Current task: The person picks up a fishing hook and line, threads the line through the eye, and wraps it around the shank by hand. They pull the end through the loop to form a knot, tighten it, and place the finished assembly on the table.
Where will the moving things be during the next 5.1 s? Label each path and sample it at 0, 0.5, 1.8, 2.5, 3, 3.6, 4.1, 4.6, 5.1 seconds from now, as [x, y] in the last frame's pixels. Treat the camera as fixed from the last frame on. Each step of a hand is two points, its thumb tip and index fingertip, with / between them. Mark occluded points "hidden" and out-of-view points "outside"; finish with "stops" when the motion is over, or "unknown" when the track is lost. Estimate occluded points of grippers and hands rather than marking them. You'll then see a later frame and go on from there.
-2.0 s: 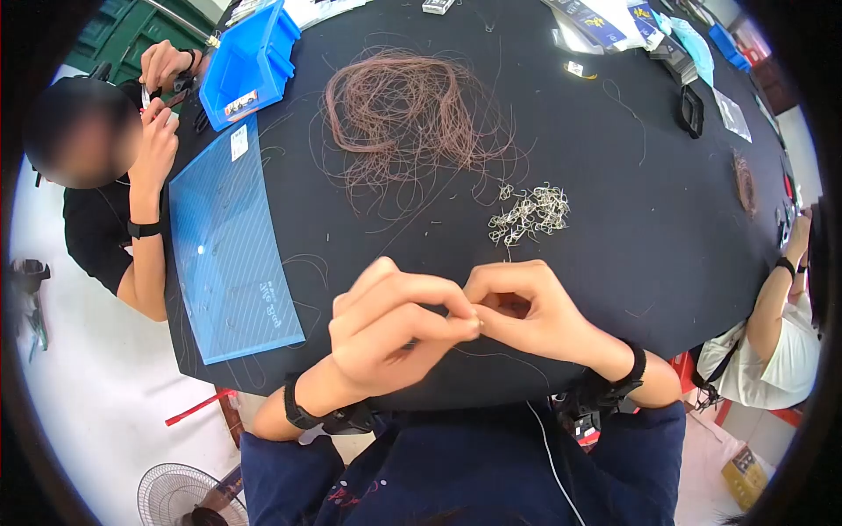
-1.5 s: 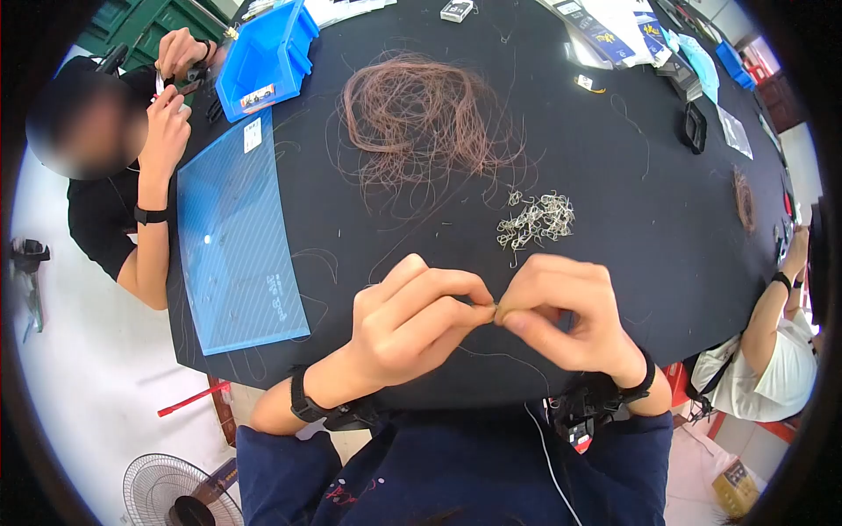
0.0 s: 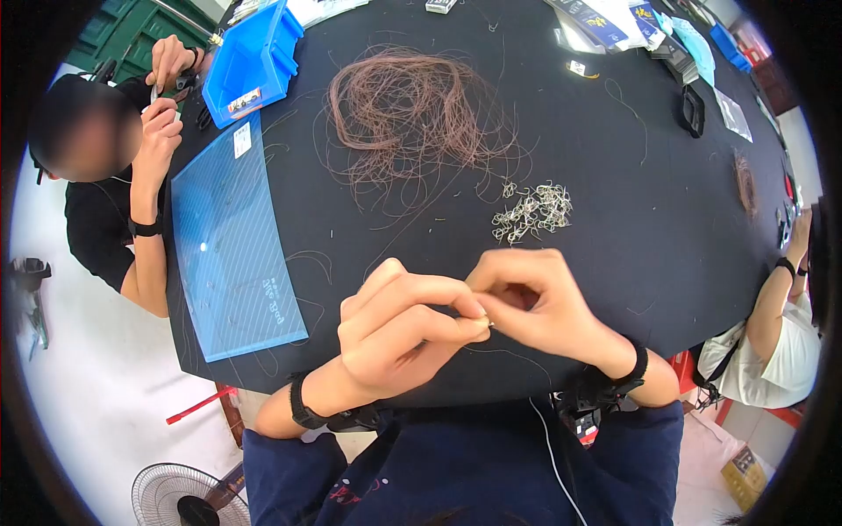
small silver fishing hook: [489, 323] [469, 301] [466, 310] [445, 314] [454, 314] [481, 340] [469, 326] [354, 228] [364, 240]
thin brown fishing line: [484, 313] [469, 322] [463, 322] [449, 322] [452, 332] [470, 316] [465, 316] [397, 266] [411, 272]
left hand: [475, 323]/[473, 319] [436, 302]/[447, 296] [443, 320]/[444, 319] [435, 318]/[418, 321] [430, 324]/[427, 323] [475, 347]/[459, 338] [460, 324]/[446, 322] [335, 217]/[349, 214] [355, 236]/[365, 239]
right hand: [469, 300]/[469, 302] [479, 346]/[472, 344] [469, 357]/[458, 357] [455, 336]/[451, 341] [466, 361]/[454, 369] [469, 296]/[471, 301] [455, 314]/[461, 318] [453, 305]/[442, 304] [459, 299]/[435, 297]

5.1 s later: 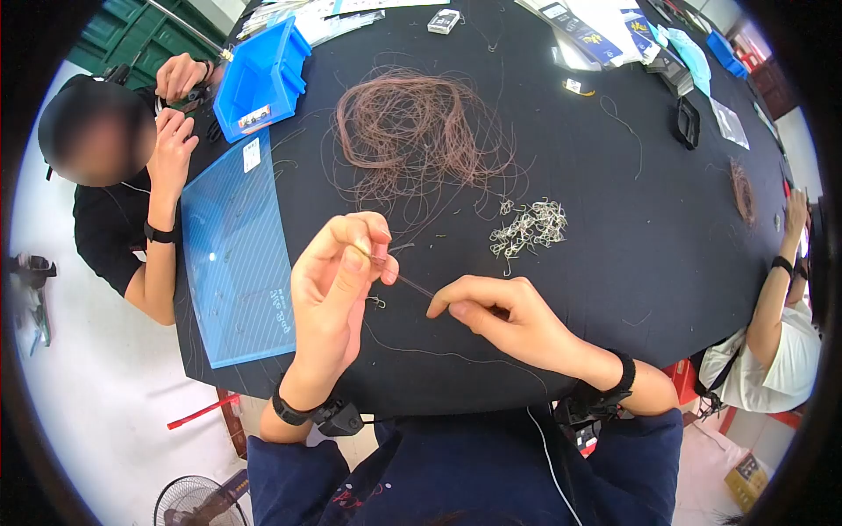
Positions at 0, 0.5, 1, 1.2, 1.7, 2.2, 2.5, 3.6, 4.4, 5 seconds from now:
small silver fishing hook: [368, 254] [386, 260] [469, 368] [485, 348] [448, 291] [457, 295] [466, 302] [236, 192] [444, 360] [470, 402]
thin brown fishing line: [412, 284] [399, 297] [470, 306] [499, 278] [463, 282] [462, 287] [468, 299] [461, 148] [478, 364] [490, 410]
left hand: [360, 249]/[370, 253] [378, 256]/[379, 252] [462, 362]/[459, 357] [477, 354]/[478, 347] [437, 289]/[436, 284] [450, 298]/[446, 288] [452, 295]/[456, 293] [213, 201]/[225, 194] [437, 367]/[441, 335] [467, 401]/[478, 351]
right hand: [456, 310]/[434, 308] [451, 343]/[424, 323] [489, 285]/[466, 266] [531, 241]/[505, 222] [556, 246]/[561, 200] [471, 311]/[468, 285] [471, 308]/[475, 296] [682, 156]/[684, 157] [521, 350]/[509, 333] [478, 390]/[475, 389]

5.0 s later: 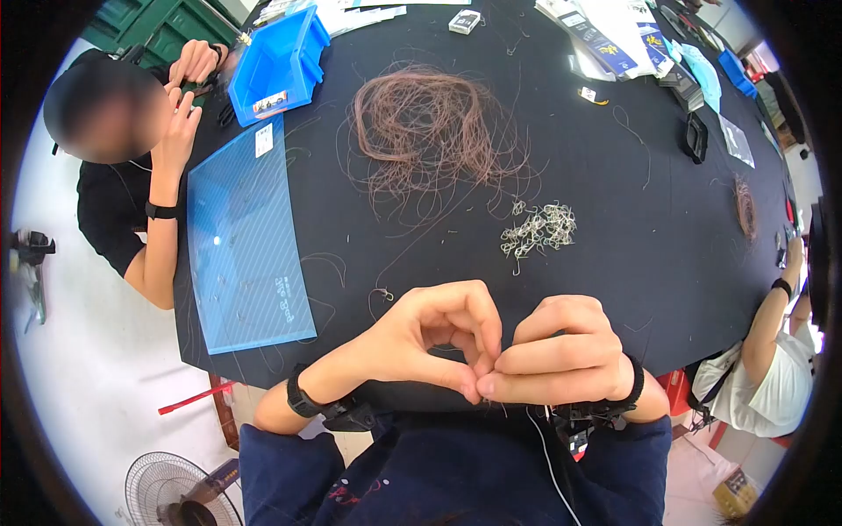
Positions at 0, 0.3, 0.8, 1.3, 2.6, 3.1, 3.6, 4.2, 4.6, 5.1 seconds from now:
small silver fishing hook: [482, 396] [486, 377] [472, 289] [333, 243] hidden hidden hidden hidden hidden hidden
thin brown fishing line: [500, 405] [503, 390] [491, 296] [434, 230] [323, 220] stops
small silver fishing hook: [383, 292] [383, 292] [383, 292] [383, 292] [383, 292] [383, 292] [391, 292] [476, 286] [447, 249] [482, 292]
thin brown fishing line: [453, 349] [453, 349] [453, 349] [453, 349] [453, 349] [453, 349] [453, 349] [482, 363] [478, 360] [488, 361]
silver hook with brown line attached: [389, 297] [389, 297] [389, 297] [389, 297] [389, 297] [389, 297] [397, 296] [480, 289] [452, 293] [452, 293]
left hand: [478, 395]/[491, 345] [485, 370]/[484, 341] [462, 292]/[447, 284] [312, 247]/[303, 248] [226, 251]/[224, 256] [359, 300]/[354, 288] [372, 297]/[369, 289] [450, 292]/[450, 285] [421, 263]/[420, 257] [467, 302]/[462, 293]
right hand: [490, 385]/[490, 382] [489, 363]/[483, 363] [487, 316]/[473, 267] [527, 248]/[513, 242] [513, 257]/[497, 257] [506, 267]/[491, 266] [493, 283]/[479, 282] [500, 285]/[488, 284] [524, 244]/[537, 199] [491, 290]/[494, 276]

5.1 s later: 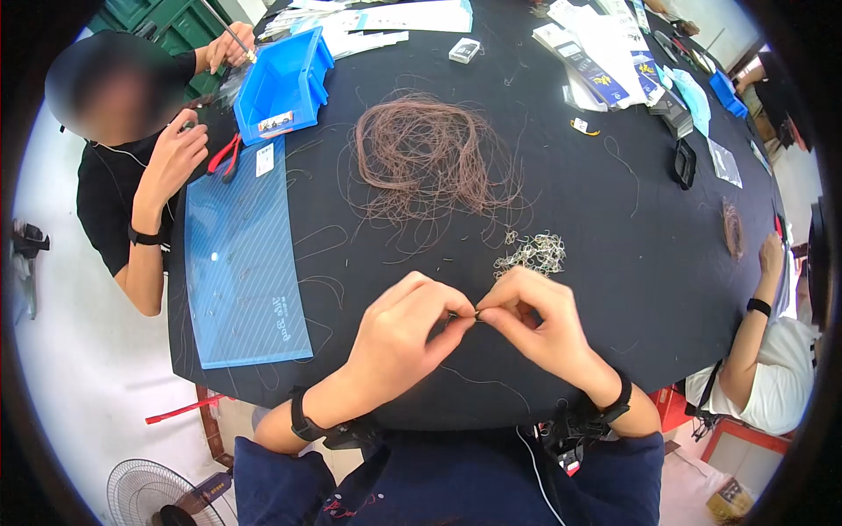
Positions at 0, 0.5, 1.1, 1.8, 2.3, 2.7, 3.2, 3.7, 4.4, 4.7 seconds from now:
small silver fishing hook: [476, 316] hidden hidden [486, 310] [497, 306] [498, 309] [496, 321] [490, 321] [457, 294] [435, 278]
thin brown fishing line: [480, 381] [561, 309] [528, 346] [504, 369] [504, 369] [505, 370] [503, 373] [502, 374] [433, 348] [509, 303]
left hand: [463, 326]/[459, 317] [481, 391]/[474, 382] [480, 322]/[485, 311] [481, 306]/[473, 306] [472, 300]/[503, 283] [489, 335]/[485, 288] [485, 327]/[487, 313] [475, 324]/[477, 310] [431, 279]/[429, 274] [411, 268]/[409, 262]
right hand: [486, 314]/[489, 302] [673, 193]/[663, 193] [570, 257]/[572, 254] [490, 316]/[493, 308] [506, 309]/[509, 304] [506, 313]/[512, 310] [496, 327]/[500, 321] [499, 325]/[503, 316] [473, 371]/[455, 369] [649, 280]/[609, 310]

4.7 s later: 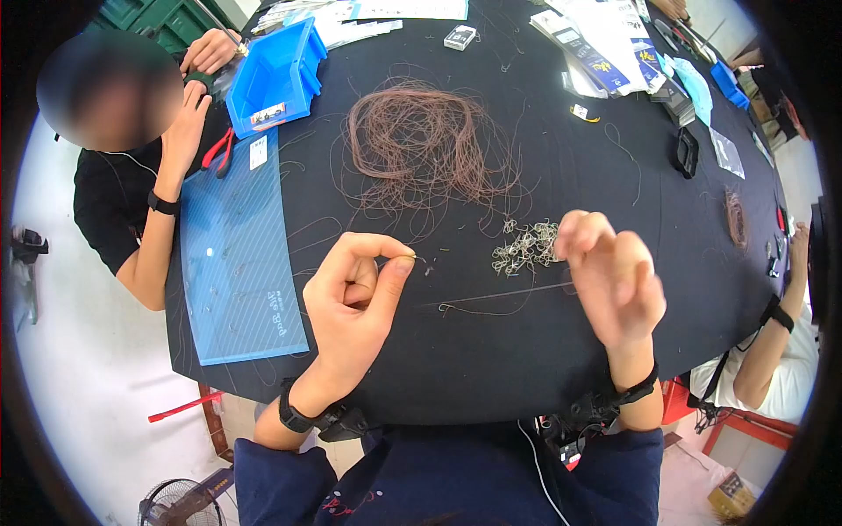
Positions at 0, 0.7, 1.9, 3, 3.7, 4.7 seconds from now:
small silver fishing hook: [426, 267] hidden [486, 310] [487, 330] [484, 338] [492, 342]
thin brown fishing line: [507, 293] [476, 282] [488, 312] [499, 321] [495, 326] [500, 333]
left hand: [402, 257]/[400, 251] [395, 270]/[393, 263] [464, 314]/[473, 312] [474, 336]/[476, 326] [468, 341]/[475, 337] [477, 345]/[483, 338]
right hand: [653, 268]/[611, 300] [619, 215]/[601, 181] [500, 312]/[499, 299] [506, 324]/[514, 314] [507, 330]/[513, 324] [506, 335]/[515, 326]

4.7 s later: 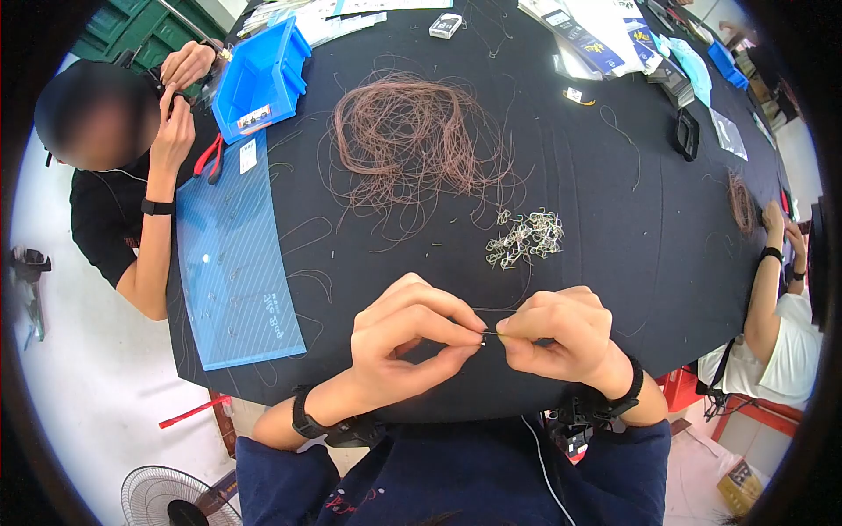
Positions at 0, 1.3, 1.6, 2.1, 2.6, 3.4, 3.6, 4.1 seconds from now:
small silver fishing hook: [483, 342] [460, 307] [486, 350] [466, 305] [493, 360] [491, 356] [493, 370] [469, 323]
thin brown fishing line: [491, 333] [469, 329] [486, 328] [464, 339] [479, 338] [491, 340] [476, 345] [467, 348]
left hand: [469, 344]/[473, 339] [443, 317]/[446, 318] [466, 349]/[471, 356] [445, 319]/[450, 322] [472, 361]/[474, 361] [475, 354]/[475, 356] [473, 362]/[474, 368] [451, 320]/[448, 325]
right hand: [498, 334]/[505, 326] [484, 355]/[481, 345] [492, 310]/[494, 303] [468, 367]/[469, 363] [484, 323]/[486, 318] [499, 326]/[499, 321] [482, 334]/[481, 328] [476, 371]/[472, 369]

